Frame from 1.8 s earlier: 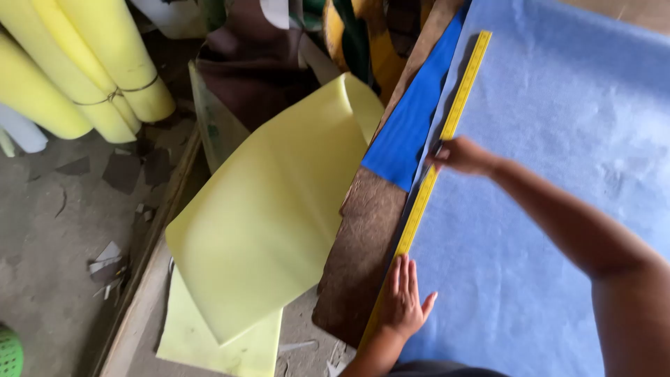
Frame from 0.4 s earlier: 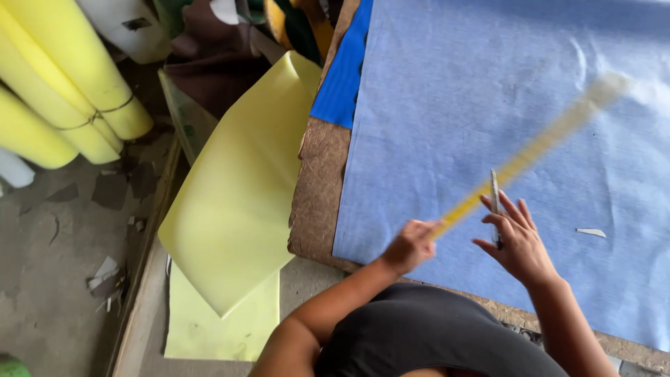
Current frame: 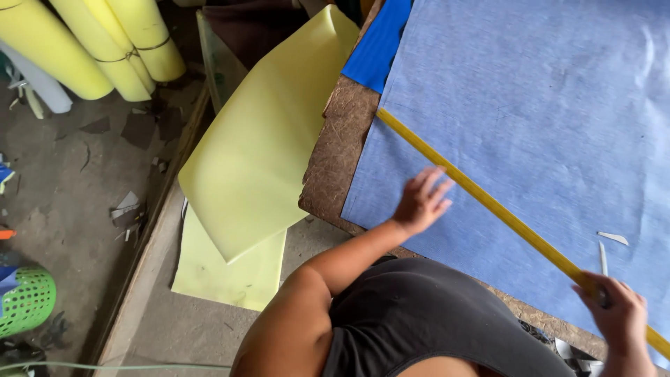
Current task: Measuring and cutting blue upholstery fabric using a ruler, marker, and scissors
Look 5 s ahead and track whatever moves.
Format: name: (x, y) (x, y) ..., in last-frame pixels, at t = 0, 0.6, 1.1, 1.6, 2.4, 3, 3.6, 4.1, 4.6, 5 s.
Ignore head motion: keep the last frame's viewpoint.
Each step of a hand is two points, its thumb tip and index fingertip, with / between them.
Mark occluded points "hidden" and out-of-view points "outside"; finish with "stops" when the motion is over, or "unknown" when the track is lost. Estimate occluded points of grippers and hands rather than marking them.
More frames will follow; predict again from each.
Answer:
long yellow ruler: (523, 230) (533, 240) (588, 255) (578, 254) (578, 254) (569, 231) (600, 106) (629, 121) (618, 115) (618, 115)
silver and black marker pen: (602, 274) (617, 259) outside outside outside outside outside outside outside outside
left hand: (448, 194)/(449, 180) (403, 189)/(388, 165) (403, 187)/(389, 168) (403, 190)/(389, 168) (401, 193)/(387, 172) (422, 163)/(403, 142) (460, 58)/(434, 41) stops
right hand: (573, 289)/(582, 273) (589, 275)/(594, 259) outside (658, 297)/(666, 293) outside/(663, 305) (661, 277)/outside unknown

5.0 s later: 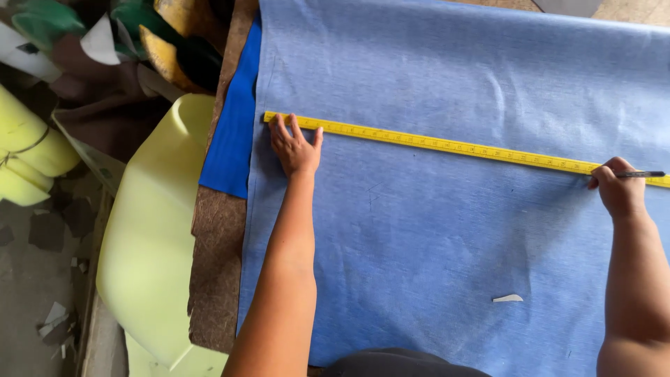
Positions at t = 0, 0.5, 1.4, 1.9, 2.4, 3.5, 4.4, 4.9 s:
long yellow ruler: (492, 153) (480, 164) (491, 321) (504, 339) (516, 320) (450, 315) (487, 328) (549, 341)
silver and black marker pen: (631, 175) (571, 196) outside outside outside (511, 376) outside outside
large light blue fabric sheet: (502, 199) (502, 199) (456, 231) (496, 254) (464, 215) (513, 240) stops
left hand: (321, 128)/(291, 113) (254, 273)/(238, 267) (240, 263)/(234, 267) (239, 268)/(226, 257) (304, 270)/(286, 252) (259, 293)/(239, 284) (285, 281)/(276, 271) (481, 345)/(496, 324)
right hand: (598, 176)/(593, 181) (547, 188)/(562, 177) outside outside outside (516, 370)/(523, 360) outside outside

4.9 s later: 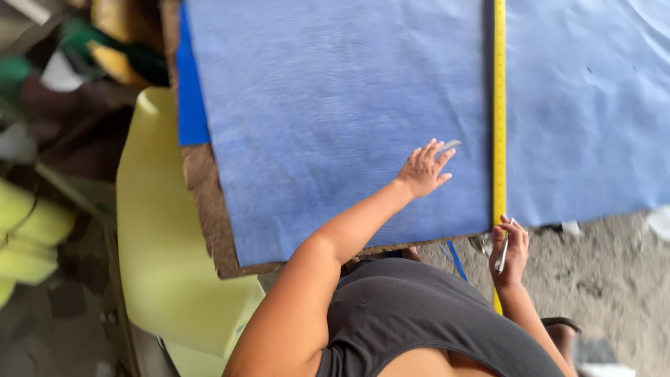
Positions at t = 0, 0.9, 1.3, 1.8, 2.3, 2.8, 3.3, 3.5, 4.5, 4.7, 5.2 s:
long yellow ruler: (499, 147) (440, 172) (438, 167) (444, 168) (453, 163) (455, 157) stops
silver and black marker pen: (504, 251) (498, 285) (501, 293) (508, 288) (567, 211) outside outside (505, 147) (557, 221) (562, 116) outside
left hand: (450, 176)/(453, 151) (470, 156)/(472, 119) (470, 157)/(468, 117) (469, 156)/(464, 116) (470, 150)/(464, 112) (472, 151)/(468, 113) (476, 145)/(471, 110) (478, 150)/(472, 114) (504, 140)/(492, 96) (507, 141)/(495, 96) (514, 141)/(505, 98)
right hand: (497, 227)/(501, 227) (482, 270)/(491, 280) (484, 271)/(490, 278) (488, 270)/(496, 277) (559, 187)/(566, 191) outside outside (494, 137)/(502, 127) (536, 206)/(543, 192) (548, 107)/(559, 103) outside

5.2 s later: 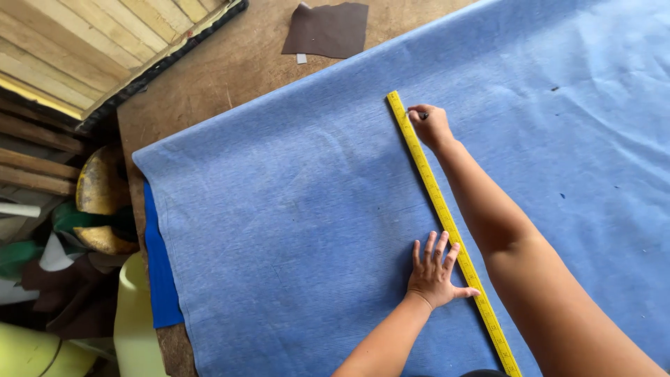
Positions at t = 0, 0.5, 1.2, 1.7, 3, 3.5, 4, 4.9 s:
long yellow ruler: (455, 239) (440, 259) (359, 140) (290, 292) (291, 308) (279, 279) (262, 275) (330, 137)
silver and black marker pen: (419, 114) outside outside outside (310, 250) (275, 210) (236, 165) (417, 108)
left hand: (476, 295)/(457, 245) (468, 293)/(447, 243) (452, 362)/(459, 354) outside outside outside outside (231, 184)/(213, 177)
right hand: (410, 112)/(407, 110) outside outside outside (298, 250)/(295, 240) unknown

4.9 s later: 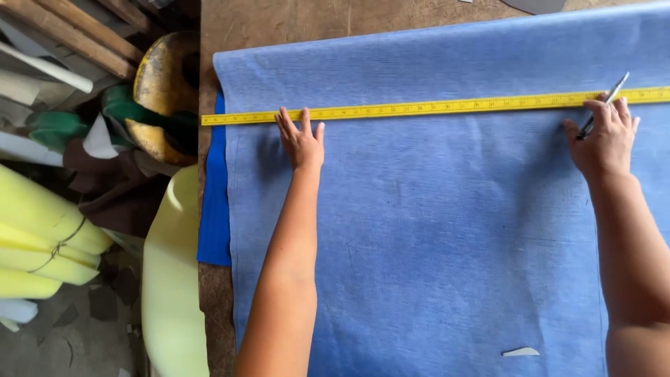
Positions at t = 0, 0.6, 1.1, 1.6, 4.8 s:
long yellow ruler: (461, 106) (428, 103) (428, 103) (463, 145) outside
silver and black marker pen: (604, 105) (426, 80) (459, 92) (544, 125) outside
left hand: (322, 124)/(305, 110) (319, 121)/(312, 108) (314, 123)/(308, 111) (327, 190)/(317, 171) outside
right hand: (565, 122)/(584, 102) (416, 71)/(409, 73) (441, 88)/(444, 94) (523, 159)/(537, 138) outside

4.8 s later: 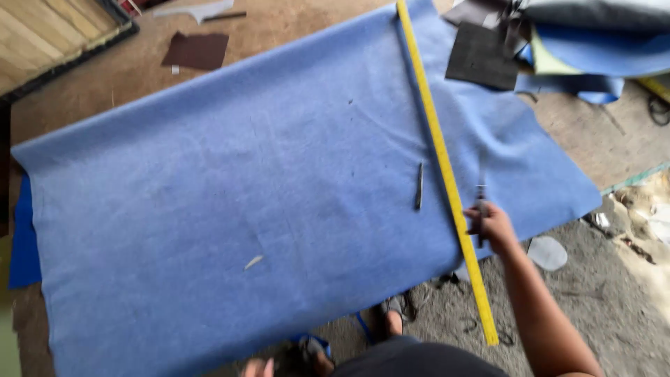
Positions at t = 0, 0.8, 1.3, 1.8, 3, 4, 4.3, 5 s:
dark-handled scissors: (482, 204) outside (338, 349) (319, 315) (269, 196) (248, 125) (257, 130) (260, 101)
large light blue fabric sheet: (293, 183) (297, 202) (300, 209) (302, 202) (287, 181) (265, 161) (266, 162) (270, 162)
left hand: (285, 343)/(274, 340) (321, 321)/(317, 321) (316, 323)/(314, 328) (306, 326)/(304, 326) (216, 339)/(215, 332) (206, 369)/(205, 368) unknown
right hand: (464, 213)/(468, 212) outside/(348, 376) (325, 344)/(330, 354) (306, 306)/(314, 314) (250, 185)/(268, 198) (228, 116)/(247, 132) (235, 119)/(254, 132) (256, 110)/(265, 112)

